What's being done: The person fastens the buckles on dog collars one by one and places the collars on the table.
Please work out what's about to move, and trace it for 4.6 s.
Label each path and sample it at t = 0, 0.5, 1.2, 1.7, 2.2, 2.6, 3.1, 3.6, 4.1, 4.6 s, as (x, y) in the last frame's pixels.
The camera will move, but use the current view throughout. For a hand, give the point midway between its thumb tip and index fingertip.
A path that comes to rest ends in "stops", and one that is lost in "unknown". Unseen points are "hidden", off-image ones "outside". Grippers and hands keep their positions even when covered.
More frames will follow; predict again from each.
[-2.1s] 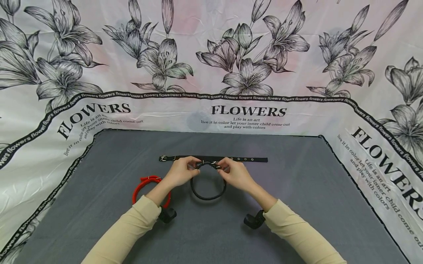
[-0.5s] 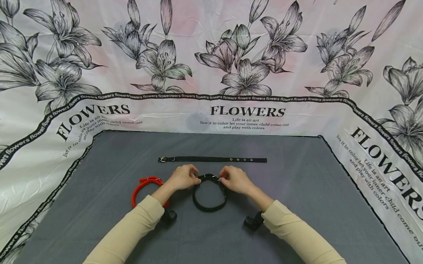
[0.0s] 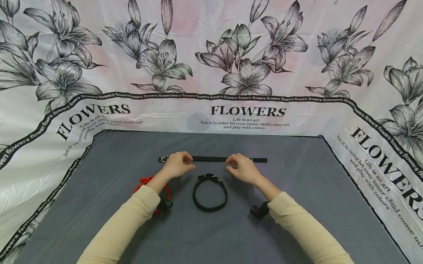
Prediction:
black dog collar: (213, 159) (213, 159) (213, 159) (213, 159) (214, 161) (214, 159) (213, 153) (212, 151) (210, 150) (209, 147)
left hand: (197, 163) (190, 156) (186, 156) (185, 159) (184, 161) (184, 160) (184, 154) (175, 151) (172, 151) (171, 146)
right hand: (229, 165) (237, 157) (248, 156) (250, 159) (252, 161) (253, 159) (254, 153) (257, 150) stops

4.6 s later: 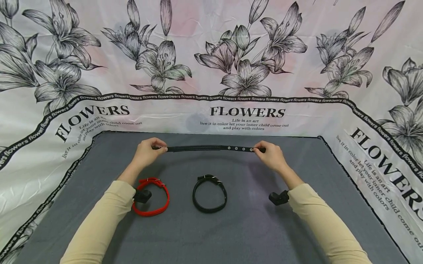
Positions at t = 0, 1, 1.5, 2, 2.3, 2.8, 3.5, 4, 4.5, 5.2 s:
black dog collar: (209, 148) (209, 149) (209, 152) (210, 151) (212, 151) (213, 152) (213, 154) (211, 156) (211, 158) (211, 159)
left hand: (171, 147) (179, 134) (187, 131) (191, 129) (197, 129) (205, 132) (211, 139) (213, 142) (212, 142) (212, 137)
right hand: (256, 149) (244, 140) (240, 137) (235, 136) (229, 138) (220, 141) stops

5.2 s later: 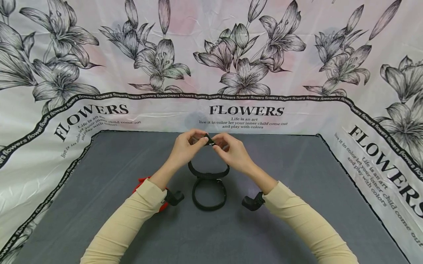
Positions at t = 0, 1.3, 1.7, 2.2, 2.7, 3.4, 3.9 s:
right hand: (216, 143) (215, 143) (215, 143) (221, 134) (222, 135) (218, 136) (219, 143)

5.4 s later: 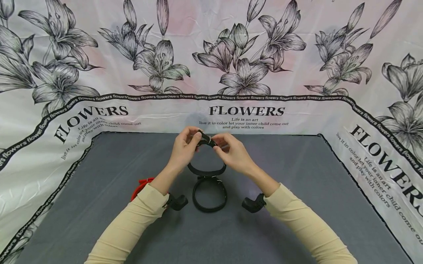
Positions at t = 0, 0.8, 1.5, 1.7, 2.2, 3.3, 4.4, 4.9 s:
left hand: (205, 133) (197, 127) (203, 132) (204, 132) (211, 143) (213, 146) (210, 142) (210, 141)

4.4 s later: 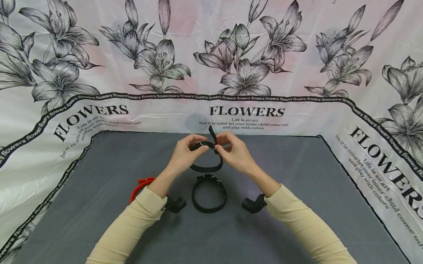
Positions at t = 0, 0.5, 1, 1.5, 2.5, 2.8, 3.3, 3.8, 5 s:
black dog collar: (207, 155) (206, 155) (207, 158) (209, 160) (206, 162) (206, 163) (207, 164) (209, 163) (210, 158)
left hand: (211, 142) (210, 141) (211, 144) (215, 146) (216, 148) (218, 149) (219, 150) (216, 149) (214, 144)
right hand: (218, 142) (220, 146) (220, 141) (220, 142) (221, 152) (222, 154) (222, 154) (222, 148) (223, 150)

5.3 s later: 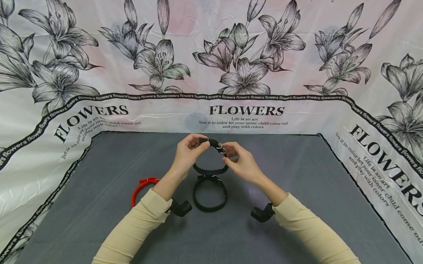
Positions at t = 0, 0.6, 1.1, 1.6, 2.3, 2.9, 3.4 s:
black dog collar: (211, 156) (218, 164) (230, 169) (242, 176) (255, 185) (261, 191) (261, 192)
left hand: (211, 141) (215, 148) (222, 155) (234, 163) (246, 171) (250, 178) (251, 179)
right hand: (225, 152) (232, 154) (241, 158) (251, 166) (265, 173) (270, 180) (268, 178)

